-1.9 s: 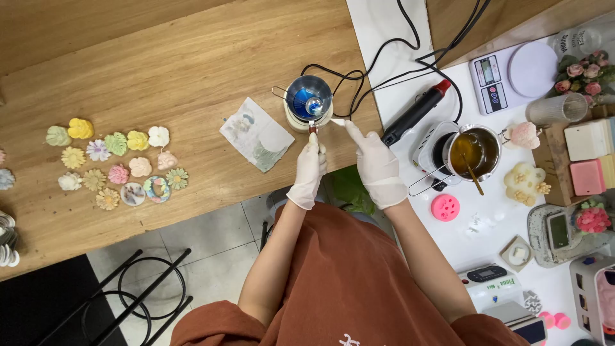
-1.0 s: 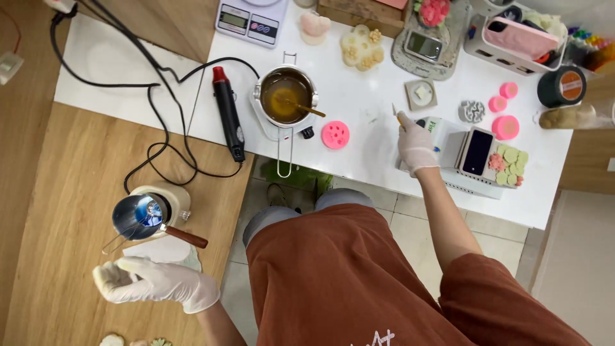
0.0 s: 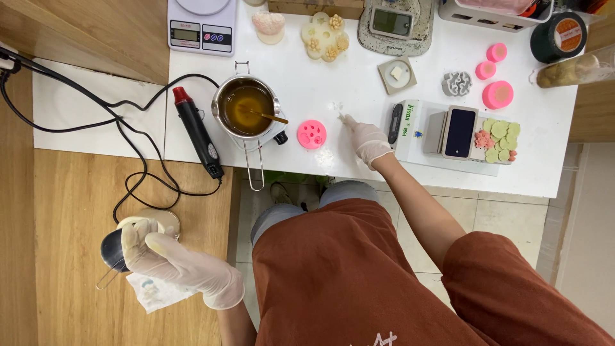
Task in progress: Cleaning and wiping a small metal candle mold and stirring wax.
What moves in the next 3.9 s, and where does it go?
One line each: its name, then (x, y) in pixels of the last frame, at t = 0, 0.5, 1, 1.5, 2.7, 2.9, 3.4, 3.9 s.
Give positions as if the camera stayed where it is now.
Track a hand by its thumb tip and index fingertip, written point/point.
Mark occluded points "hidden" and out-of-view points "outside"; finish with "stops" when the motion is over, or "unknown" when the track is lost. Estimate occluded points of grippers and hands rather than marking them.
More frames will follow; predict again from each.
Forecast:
yellow-handled palette knife: (343, 118) (367, 90) (332, 110) (347, 110) (315, 172) (308, 179) (305, 191) (224, 234)
left hand: (153, 235)/(161, 230) (154, 240)/(140, 227) (150, 242)/(139, 229) (149, 241)/(143, 228) (289, 159)/(310, 189) (291, 162)/(307, 192) (267, 174)/(287, 204) (153, 305)/(187, 309)
right hand: (361, 133)/(349, 113) (375, 105)/(370, 88) (347, 122)/(335, 107) (354, 118)/(347, 108) (328, 181)/(313, 169) (318, 186)/(305, 175) (313, 192)/(300, 186) (243, 238)/(223, 228)

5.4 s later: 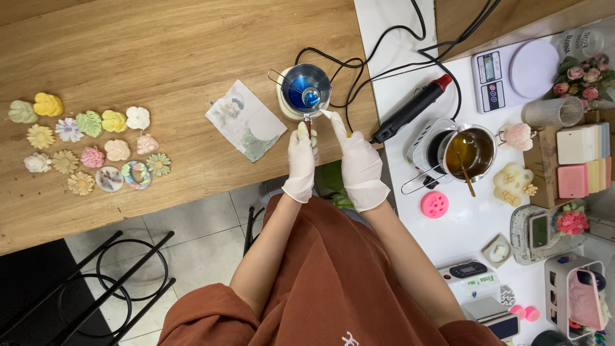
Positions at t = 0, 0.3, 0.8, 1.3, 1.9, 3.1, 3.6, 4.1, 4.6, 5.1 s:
yellow-handled palette knife: (332, 117) (344, 128) (395, 158) (489, 245) (450, 223) (501, 190) (462, 211) (425, 209) (406, 197) (393, 196)
left hand: (300, 123)/(313, 135) (302, 123)/(315, 134) (275, 132)/(270, 131) (390, 112)/(387, 101) (434, 130)/(429, 126) (373, 126)/(371, 126) (408, 203)/(396, 217) (393, 183)/(381, 214) (403, 173)/(386, 205) (400, 174)/(388, 204)
right hand: (355, 147)/(338, 111) (350, 142)/(346, 118) (403, 173)/(393, 151) (470, 260)/(491, 250) (445, 252)/(453, 226) (501, 213)/(504, 192) (467, 236)/(467, 210) (422, 230)/(429, 209) (409, 216)/(410, 197) (397, 212)/(396, 192)

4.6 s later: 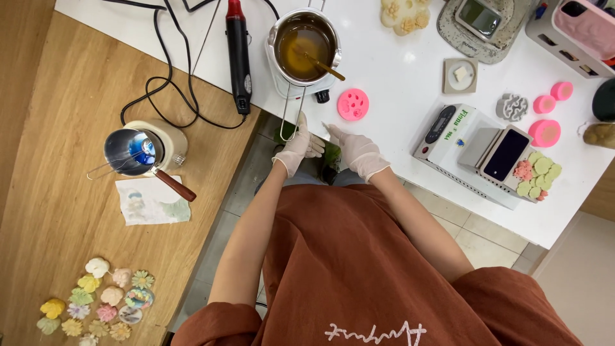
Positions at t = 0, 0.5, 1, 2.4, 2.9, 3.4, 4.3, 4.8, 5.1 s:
yellow-handled palette knife: (327, 128) (309, 141) (243, 182) (121, 168) (148, 171) (178, 161) (145, 196) (53, 202) (34, 219)
stained white paper tissue: (153, 201) (153, 201) (153, 201) (153, 201) (153, 201) (153, 201) (98, 248) (98, 243) (97, 237)
left hand: (302, 112)/(321, 147) (294, 121)/(314, 150) (208, 177)/(251, 195) (170, 165)/(184, 167) (163, 173)/(180, 170) (100, 227)/(87, 247) (64, 291)/(69, 261) (81, 299)/(74, 274) outside
right hand: (342, 142)/(332, 122) (324, 152)/(310, 135) (275, 196)/(249, 179) (171, 175)/(120, 168) (176, 181)/(149, 167) (191, 174)/(177, 155) (154, 209)/(144, 194) (97, 226)/(96, 220) (75, 237)/(81, 226)

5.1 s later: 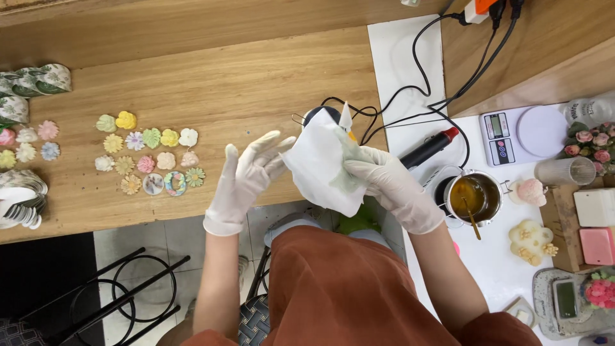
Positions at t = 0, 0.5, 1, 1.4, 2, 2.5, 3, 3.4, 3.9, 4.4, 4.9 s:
yellow-handled palette knife: (349, 130) (363, 127) (342, 125) (336, 122) (341, 118) (346, 126) (341, 137) (341, 136) (346, 135) (352, 136) (359, 134)
stained white paper tissue: (325, 163) (328, 186) (331, 169) (333, 168) (329, 162) (326, 158) (323, 162) (325, 165) (327, 160) (333, 153) (344, 141)
left hand: (223, 142)/(273, 132) (315, 159)/(328, 158) (319, 144)/(326, 143) (323, 138)/(327, 126) (323, 132)/(332, 127) (316, 133)/(327, 134) (313, 135)/(323, 135) (312, 141)/(322, 138) (315, 135)/(320, 133) (323, 134)/(321, 116) (333, 147)/(332, 147)
right hand: (354, 160)/(345, 155) (353, 142)/(354, 127) (338, 134)/(341, 125) (331, 132)/(331, 128) (334, 127)/(333, 125) (354, 140)/(354, 118) (347, 154)/(346, 129) (350, 155)/(347, 128) (350, 150)/(350, 130) (350, 149)/(355, 129) (365, 139)/(352, 142)

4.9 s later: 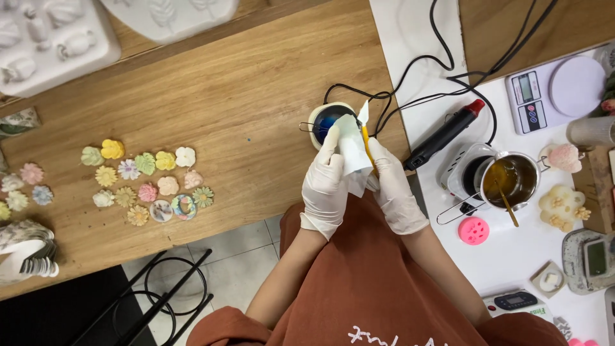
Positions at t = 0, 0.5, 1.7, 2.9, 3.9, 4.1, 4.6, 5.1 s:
yellow-handled palette knife: (365, 135) (359, 144) (346, 145) (352, 143) (350, 144) (353, 143) (352, 140) (347, 143)
stained white paper tissue: (352, 154) (335, 163) (336, 166) (339, 168) (337, 160) (338, 161) (334, 161) (326, 157)
left hand: (339, 161)/(339, 164) (320, 143)/(313, 143) (314, 143)/(327, 127) (315, 132)/(335, 126) (314, 138)/(330, 129) (315, 137)/(333, 125) (311, 137)/(328, 125) (296, 137)/(311, 120)
right hand: (373, 140)/(358, 143) (364, 156)/(358, 141) (356, 176)/(352, 142) (362, 176)/(357, 144) (359, 173)/(355, 145) (360, 172)/(359, 142) (356, 169)/(360, 139) (353, 172)/(352, 142)

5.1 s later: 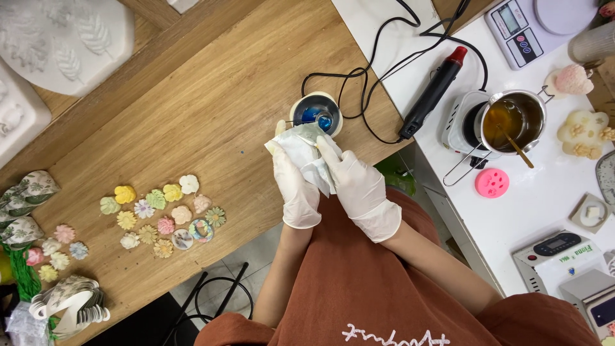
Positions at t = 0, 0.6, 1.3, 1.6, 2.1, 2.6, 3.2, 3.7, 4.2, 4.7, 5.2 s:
yellow-handled palette knife: (318, 137) (317, 138) (316, 134) (313, 138) (313, 137) (313, 136) (316, 153) (319, 154) (320, 148) stops
stained white paper tissue: (306, 155) (308, 154) (307, 153) (307, 153) (307, 153) (305, 152) (301, 152) (303, 150) (302, 146) (304, 143) (304, 140)
left hand: (269, 143)/(283, 121) (287, 147)/(298, 135) (287, 149)/(298, 137) (287, 148)/(298, 138) (287, 149)/(298, 138) (288, 149)/(298, 137) (272, 145)/(274, 126) (286, 144)/(292, 133) (298, 142)/(301, 129) stops
right hand: (332, 164)/(321, 136) (335, 165)/(321, 136) (330, 160)/(319, 134) (331, 162)/(318, 136) (327, 164)/(317, 136) (325, 162)/(317, 134) (336, 172)/(322, 146) (349, 174)/(325, 148) (337, 172)/(327, 143) (340, 166)/(326, 140) (342, 172)/(323, 140)

